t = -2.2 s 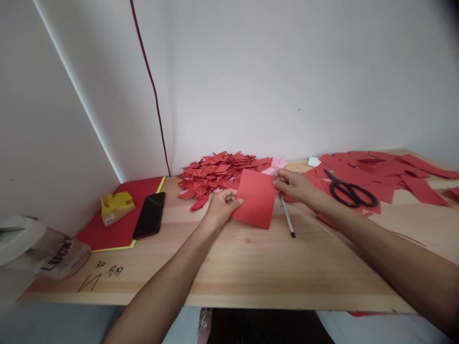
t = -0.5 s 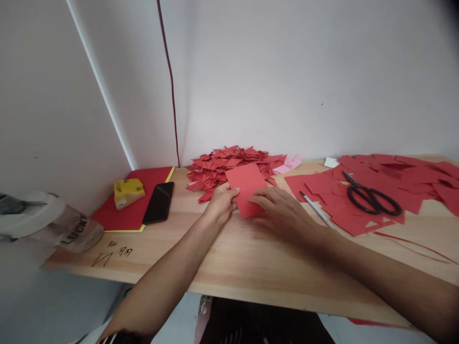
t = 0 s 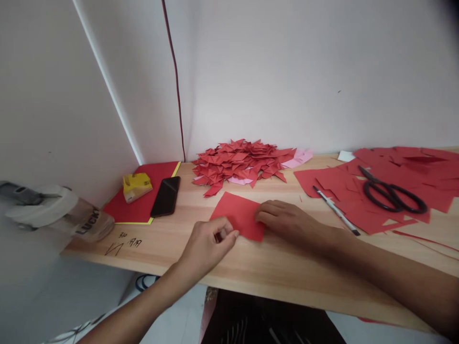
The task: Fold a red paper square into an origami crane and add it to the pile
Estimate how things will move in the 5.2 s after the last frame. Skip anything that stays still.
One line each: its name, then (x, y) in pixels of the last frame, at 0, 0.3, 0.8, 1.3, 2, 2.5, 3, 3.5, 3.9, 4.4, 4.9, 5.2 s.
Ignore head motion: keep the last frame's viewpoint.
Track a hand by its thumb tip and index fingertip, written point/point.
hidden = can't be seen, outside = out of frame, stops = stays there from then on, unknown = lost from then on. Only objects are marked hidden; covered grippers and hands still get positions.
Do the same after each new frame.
red paper sheet: (239, 215) (239, 210) (240, 205) (243, 208) (244, 210) (246, 209) (246, 208) (246, 210) (246, 209) (245, 213) (241, 217) (242, 216)
left hand: (238, 231)/(230, 243) (253, 237)/(246, 226) (241, 217)/(253, 204) (245, 220)/(252, 219) (248, 221)/(252, 222) (249, 220)/(251, 222) (248, 223)/(250, 225) (242, 225)/(248, 221) (260, 238)/(258, 219) (243, 251)/(245, 231) (238, 253)/(242, 236) (237, 253)/(242, 238)
right hand: (269, 223)/(261, 230) (265, 222)/(263, 227) (265, 206)/(268, 210) (263, 204)/(269, 210) (263, 205)/(272, 210) (270, 197)/(267, 201) (262, 235)/(250, 224) (264, 237)/(260, 218) (264, 236)/(260, 218) (265, 238)/(262, 218) (254, 254)/(247, 227) (255, 257)/(249, 226)

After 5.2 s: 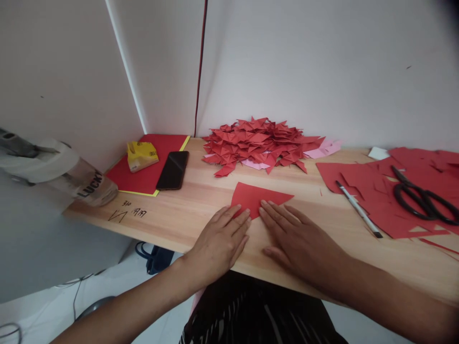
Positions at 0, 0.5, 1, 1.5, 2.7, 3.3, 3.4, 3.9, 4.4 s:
red paper sheet: (255, 201) (253, 201) (248, 202) (268, 217) (278, 213) (292, 193) (289, 195) (300, 182) (304, 174)
left hand: (246, 237)/(253, 223) (246, 237)/(253, 222) (246, 238)/(253, 223) (245, 237)/(252, 222) (285, 214)/(286, 201) (290, 192)/(288, 198) (290, 193)/(287, 198) (290, 196)/(289, 204) (276, 189)/(275, 185)
right hand: (263, 242)/(260, 212) (272, 233)/(264, 205) (263, 221)/(258, 196) (289, 269)/(279, 234) (296, 249)/(271, 238) (305, 171)/(291, 178) (298, 185)/(285, 186) (306, 174)/(301, 179) (320, 172)/(309, 169)

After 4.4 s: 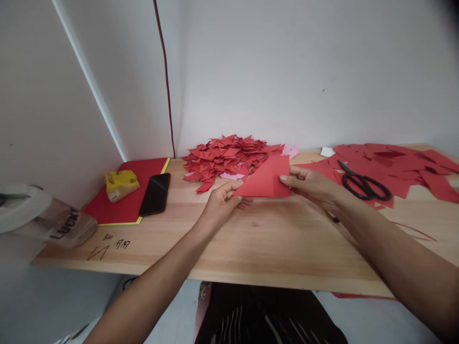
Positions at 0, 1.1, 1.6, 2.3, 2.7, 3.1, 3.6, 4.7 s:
red paper sheet: (268, 180) (266, 202) (264, 208) (235, 239) (233, 248) (229, 233) (232, 227) (230, 224)
left hand: (247, 197)/(247, 193) (241, 192)/(245, 197) (238, 190)/(241, 195) (249, 198)/(249, 197) (257, 213)/(251, 210) (244, 201)/(243, 212) (237, 237)/(244, 244) (233, 231)/(245, 223)
right hand: (279, 177)/(273, 175) (273, 193)/(256, 181) (270, 197)/(258, 196) (267, 196)/(256, 189) (260, 210)/(259, 212) (263, 212)/(263, 215) (263, 216)/(265, 221) (265, 209)/(268, 216)

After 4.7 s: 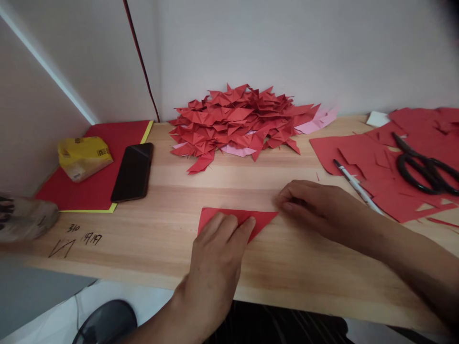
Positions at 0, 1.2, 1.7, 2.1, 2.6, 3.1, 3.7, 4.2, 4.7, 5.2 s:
red paper sheet: (233, 221) (231, 219) (233, 219) (232, 219) (231, 220) (228, 230) (225, 230) (228, 233) (229, 234) (234, 239)
left hand: (237, 234)/(254, 222) (244, 229)/(251, 222) (245, 229)/(252, 221) (244, 235)/(254, 226) (245, 238)/(255, 227) (260, 259)/(266, 228) (270, 289)/(261, 233) (233, 306)/(222, 248) (275, 319)/(259, 257) (253, 296)/(258, 259)
right hand: (285, 203)/(286, 211) (295, 234)/(268, 229) (286, 244)/(272, 227) (292, 240)/(271, 225) (285, 261)/(265, 235) (287, 268)/(265, 238) (279, 279)/(267, 238) (279, 279)/(267, 235) (286, 279)/(270, 242) (262, 309)/(258, 256)

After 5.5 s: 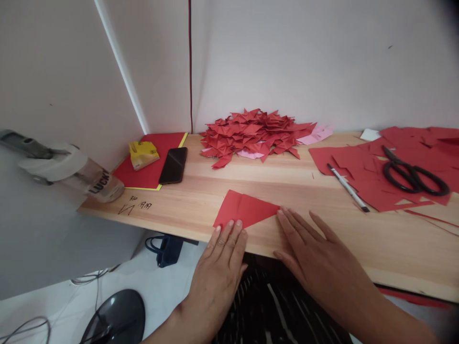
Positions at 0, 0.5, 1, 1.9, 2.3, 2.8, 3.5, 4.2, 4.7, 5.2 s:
red paper sheet: (242, 210) (242, 210) (247, 212) (260, 216) (261, 217) (262, 220) (278, 229) (264, 244) (250, 219) (252, 258)
left hand: (242, 258)/(246, 232) (240, 256)/(247, 230) (239, 253)/(246, 228) (241, 230)/(249, 216) (240, 229)/(253, 215) (234, 255)/(235, 274) (247, 260)/(258, 279) (245, 231)/(246, 238) (234, 227)/(232, 228) (228, 242)/(238, 249)
right hand: (279, 247)/(279, 216) (256, 256)/(251, 222) (265, 254)/(265, 219) (247, 285)/(241, 245) (240, 311)/(230, 266) (283, 287)/(269, 286) (266, 267)/(250, 274) (261, 280)/(292, 316) (293, 252)/(288, 239) (312, 248)/(302, 236)

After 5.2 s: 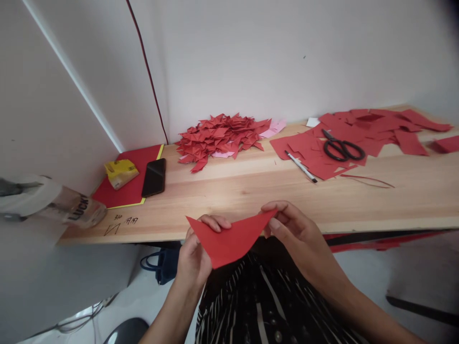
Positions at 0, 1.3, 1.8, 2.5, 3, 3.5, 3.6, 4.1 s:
red paper sheet: (229, 239) (226, 220) (222, 194) (231, 201) stops
left hand: (206, 229)/(215, 234) (203, 219)/(205, 218) (206, 206)/(208, 210) (226, 213)/(216, 192) (245, 212)/(241, 184) (244, 208)/(242, 213) stops
right hand: (269, 218)/(264, 211) (267, 211)/(260, 211) (266, 206)/(266, 193) (267, 202)/(265, 204) (270, 202)/(268, 206) stops

